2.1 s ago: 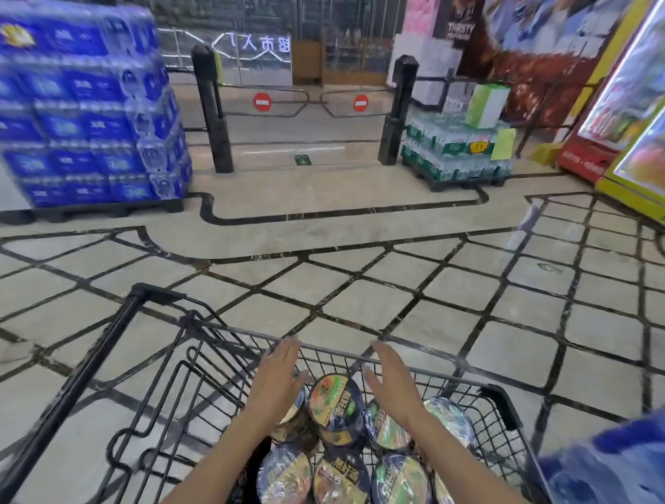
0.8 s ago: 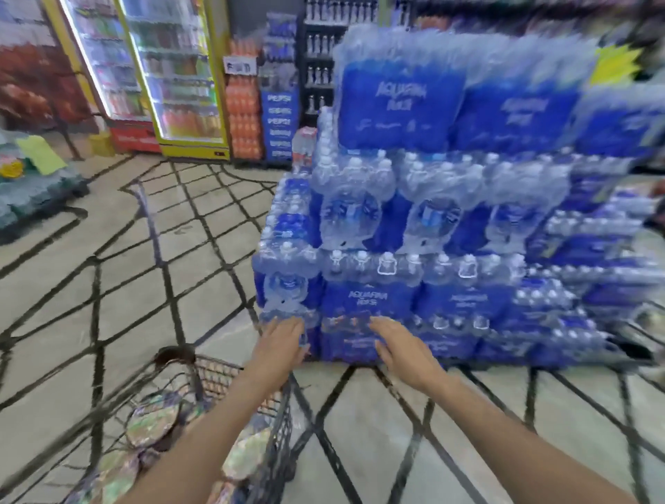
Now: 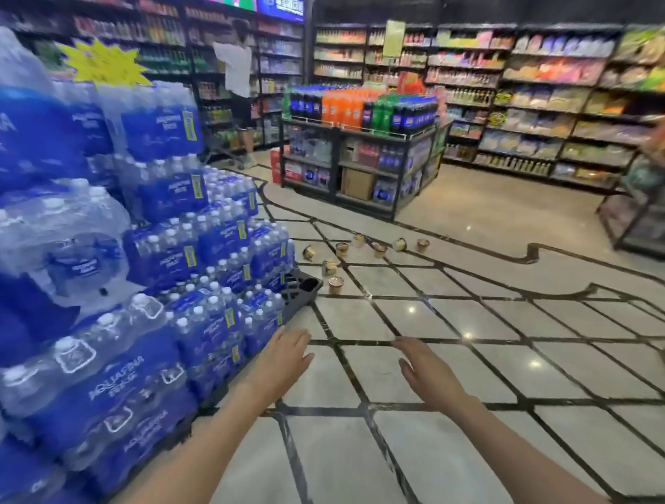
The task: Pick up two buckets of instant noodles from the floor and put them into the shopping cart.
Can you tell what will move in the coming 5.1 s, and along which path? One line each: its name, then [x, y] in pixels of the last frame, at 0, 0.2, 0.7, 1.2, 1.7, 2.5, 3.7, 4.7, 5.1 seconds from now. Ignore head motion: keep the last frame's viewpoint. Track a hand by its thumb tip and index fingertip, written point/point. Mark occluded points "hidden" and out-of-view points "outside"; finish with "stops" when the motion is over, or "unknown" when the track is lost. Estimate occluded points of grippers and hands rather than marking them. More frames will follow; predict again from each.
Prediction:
yellow instant noodle bucket with dark lid: [400, 244] [400, 244] [400, 244] [400, 244] [400, 244] [400, 244] [400, 244] [403, 236] [411, 205]
yellow instant noodle bucket with dark lid: [423, 245] [423, 245] [423, 245] [423, 245] [423, 245] [423, 245] [423, 245] [423, 239] [430, 202]
left hand: [306, 378]/[303, 354] [353, 319]/[354, 302] [375, 244]/[374, 236] [410, 207]/[410, 201] [418, 190]/[416, 186] [417, 181]/[416, 175] [404, 242]/[398, 242] [408, 236]/[400, 231] [415, 200]/[406, 202]
right hand: [401, 359]/[391, 338] [437, 347]/[431, 331] [437, 264]/[439, 255] [461, 228]/[463, 224] [463, 194]/[464, 191] [456, 182]/[457, 180] [427, 247]/[431, 243] [420, 239]/[427, 238] [429, 197]/[432, 204]

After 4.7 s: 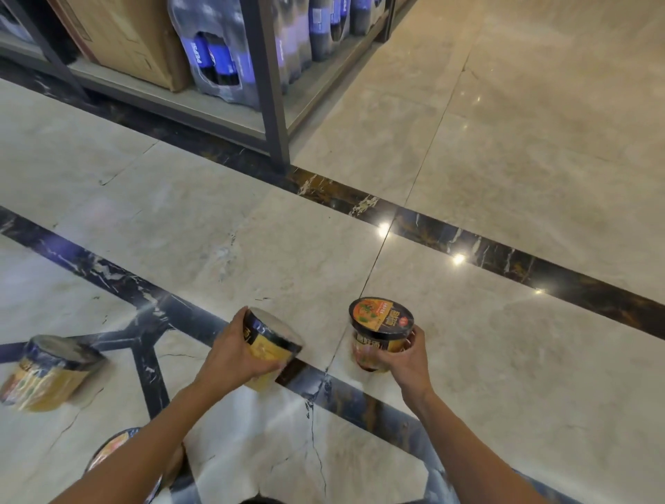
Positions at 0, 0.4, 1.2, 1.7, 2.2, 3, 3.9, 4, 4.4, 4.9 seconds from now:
yellow instant noodle bucket with dark lid: [268, 347] [213, 230] hidden hidden hidden hidden hidden hidden hidden hidden
yellow instant noodle bucket with dark lid: [380, 330] [445, 182] hidden hidden hidden hidden hidden hidden hidden hidden
left hand: [289, 362]/[257, 308] [233, 194]/[177, 189] unknown
right hand: [361, 354]/[398, 321] [442, 144]/[450, 178] unknown

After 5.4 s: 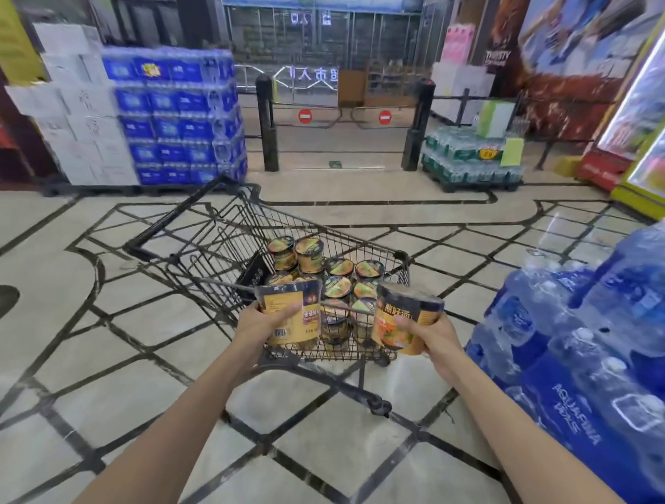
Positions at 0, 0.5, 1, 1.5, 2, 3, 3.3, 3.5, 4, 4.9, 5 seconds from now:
yellow instant noodle bucket with dark lid: [291, 313] [307, 228] [325, 220] [339, 234] [338, 246] [338, 243] [338, 245] [338, 240] [342, 235] hidden hidden
yellow instant noodle bucket with dark lid: [406, 319] [377, 238] [367, 224] [369, 240] [367, 249] [368, 248] [367, 249] [366, 241] stops
left hand: [302, 305]/[290, 304] [313, 219]/[301, 234] [330, 225]/[317, 225] [349, 244]/[331, 241] [347, 260]/[330, 250] [347, 250]/[325, 251] [346, 255]/[327, 251] [339, 246]/[325, 251] [350, 219]/[347, 213] [452, 266]/[459, 264] [459, 299]/[476, 291]
right hand: [394, 320]/[406, 300] [366, 235]/[382, 237] [355, 223]/[374, 228] [355, 243]/[376, 246] [354, 254]/[375, 255] [359, 258]/[378, 250] [359, 258]/[378, 254] [362, 239]/[382, 248] [378, 220]/[379, 212] [490, 308]/[504, 304] [515, 356]/[535, 353]

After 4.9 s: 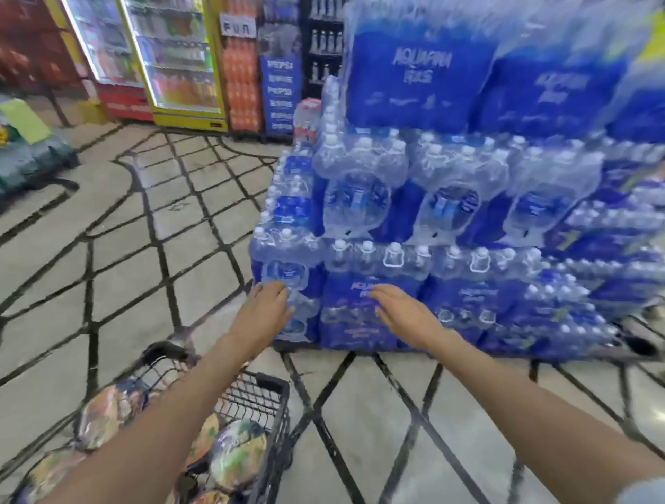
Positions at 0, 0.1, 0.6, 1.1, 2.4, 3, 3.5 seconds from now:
left hand: [289, 308]/[283, 297] [333, 326]/[336, 304] outside outside outside outside outside
right hand: [376, 306]/[368, 290] [442, 319]/[435, 300] outside outside outside outside outside

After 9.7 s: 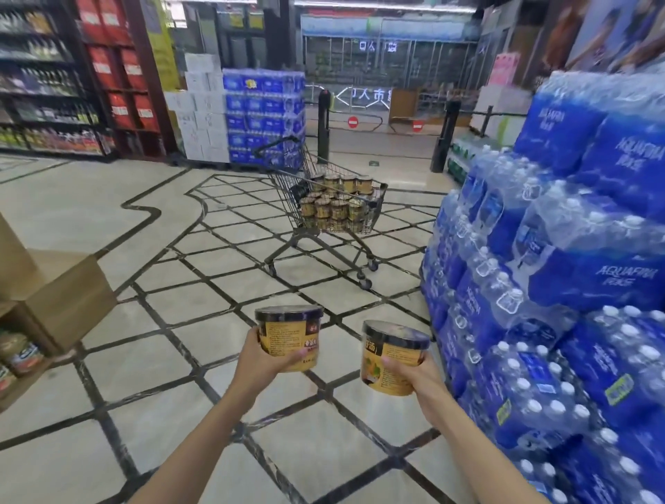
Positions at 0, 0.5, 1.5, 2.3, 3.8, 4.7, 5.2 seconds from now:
yellow instant noodle bucket with dark lid: [289, 337] [298, 228] [307, 151] [306, 152] [312, 181] [311, 176] [310, 173]
yellow instant noodle bucket with dark lid: [394, 356] [362, 232] [336, 156] [320, 149] [326, 177] stops
left hand: [308, 352]/[279, 328] [308, 242]/[294, 232] [313, 159]/[301, 158] [310, 158]/[302, 159] [313, 184]/[306, 186] [312, 179]/[306, 182] [316, 155]/[316, 155]
right hand: [384, 360]/[393, 338] [353, 234]/[366, 232] [331, 160]/[339, 161] [315, 150]/[326, 158] [320, 184]/[334, 180] [321, 184]/[335, 185] [336, 160]/[338, 163]

